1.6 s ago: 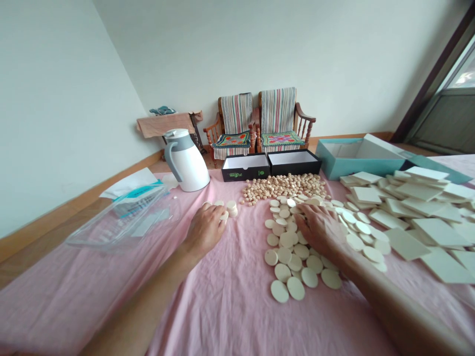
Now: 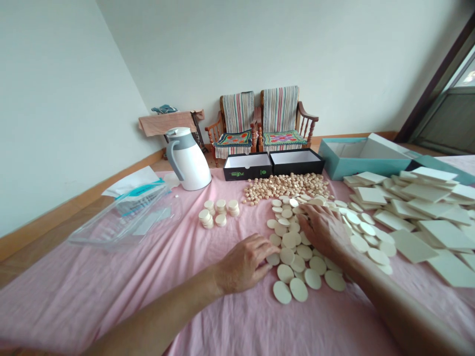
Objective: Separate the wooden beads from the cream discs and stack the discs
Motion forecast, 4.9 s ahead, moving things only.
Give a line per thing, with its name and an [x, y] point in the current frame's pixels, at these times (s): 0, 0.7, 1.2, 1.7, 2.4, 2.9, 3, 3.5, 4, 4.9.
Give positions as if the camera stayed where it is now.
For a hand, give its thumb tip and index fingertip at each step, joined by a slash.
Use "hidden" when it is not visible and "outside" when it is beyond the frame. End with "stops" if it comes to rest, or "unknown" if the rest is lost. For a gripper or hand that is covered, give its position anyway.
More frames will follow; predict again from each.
cream disc: [273, 259] hidden hidden [220, 217] [220, 217] hidden hidden hidden hidden hidden
cream disc: [282, 292] [282, 292] [282, 292] [282, 292] [261, 277] [219, 213] [219, 214] [219, 216] [219, 216] hidden
left hand: [273, 267]/[283, 258] [220, 220]/[229, 221] [219, 218]/[223, 220] [266, 280]/[273, 274] [254, 278]/[268, 275] [220, 216]/[219, 214] [221, 218]/[219, 215] [255, 242]/[257, 236] [279, 269]/[275, 256] [216, 218]/[226, 215]

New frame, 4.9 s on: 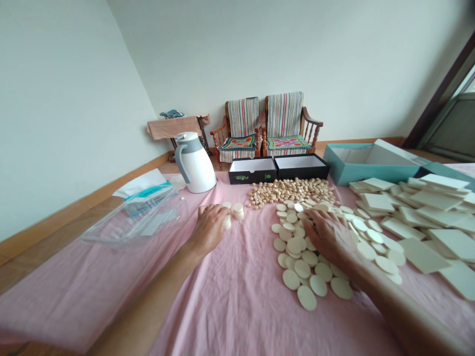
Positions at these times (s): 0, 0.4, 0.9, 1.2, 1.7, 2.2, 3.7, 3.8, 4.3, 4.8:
cream disc: [276, 228] [276, 228] [276, 228] [270, 231] [258, 235] [223, 216] [224, 216] [224, 216] hidden hidden
cream disc: [279, 244] [279, 244] [279, 244] [279, 244] [279, 244] [279, 244] [242, 245] [242, 246] [224, 214] [223, 214]
left hand: [222, 221]/[231, 218] [226, 220]/[236, 221] [243, 227]/[253, 224] [271, 236]/[287, 231] [256, 239]/[263, 234] [224, 217]/[224, 213] [241, 250]/[252, 240] [240, 249]/[252, 244] [226, 219]/[226, 215] [227, 214]/[223, 210]

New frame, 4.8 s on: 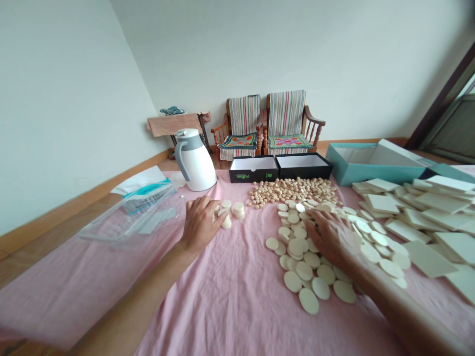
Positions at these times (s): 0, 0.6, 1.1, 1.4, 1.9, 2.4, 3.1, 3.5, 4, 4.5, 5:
cream disc: [272, 243] [272, 245] [241, 226] hidden hidden hidden [242, 225] [242, 225] hidden hidden hidden
cream disc: hidden hidden hidden hidden hidden hidden hidden [277, 240] [258, 231] [253, 232] [246, 227]
left hand: [227, 213]/[224, 208] [273, 249]/[281, 243] [243, 229]/[242, 225] [242, 230]/[245, 235] [236, 233]/[244, 234] [237, 229]/[240, 235] [273, 241]/[282, 236] [278, 239]/[284, 240] [260, 239]/[260, 231] [245, 227]/[250, 230] [243, 233]/[250, 229]

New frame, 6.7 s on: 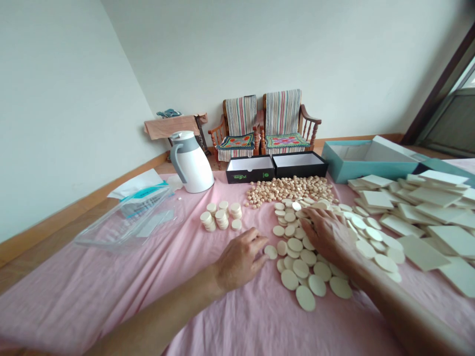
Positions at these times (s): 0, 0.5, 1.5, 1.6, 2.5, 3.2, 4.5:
cream disc: [270, 252] [268, 251] [236, 222] [236, 222] hidden hidden hidden
cream disc: [282, 247] [282, 247] [282, 247] [282, 247] [237, 218] [237, 222] [235, 221]
left hand: [268, 255]/[272, 246] [271, 257]/[269, 251] [259, 244]/[268, 241] [271, 254]/[284, 245] [237, 223]/[243, 221] [233, 228]/[238, 228] [279, 249]/[289, 239]

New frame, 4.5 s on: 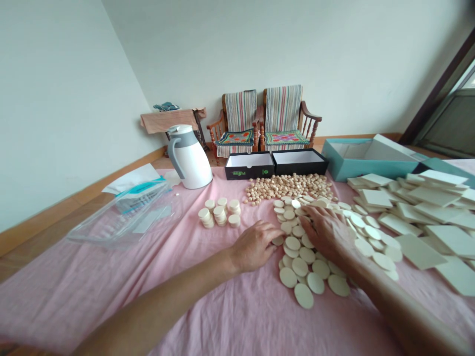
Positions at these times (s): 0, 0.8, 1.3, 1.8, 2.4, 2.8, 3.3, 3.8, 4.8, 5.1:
cream disc: [278, 240] [234, 217] [233, 218] [233, 218] hidden hidden hidden hidden hidden hidden
cream disc: [277, 228] [277, 228] [277, 228] [260, 224] [239, 219] [234, 215] stops
left hand: [278, 246]/[288, 236] [236, 223]/[239, 219] [257, 230]/[267, 230] [275, 236]/[281, 239] [238, 225]/[242, 222] [231, 219]/[235, 217] [221, 228]/[223, 236] [224, 228]/[230, 228] [233, 221]/[242, 218] [234, 221]/[241, 219]

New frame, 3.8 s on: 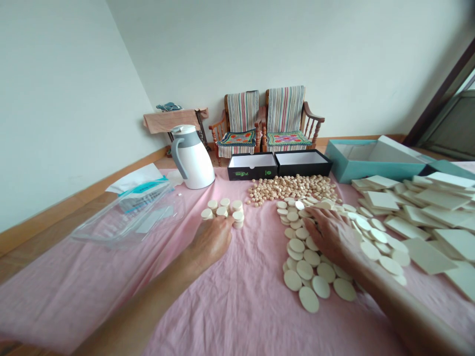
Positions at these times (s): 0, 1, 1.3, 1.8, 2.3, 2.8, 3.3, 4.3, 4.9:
left hand: [227, 228]/[233, 228] [236, 221]/[245, 218] [237, 221]/[244, 220] [232, 220]/[237, 213] [233, 219]/[237, 213] [242, 222]/[237, 216] [240, 221]/[236, 219] stops

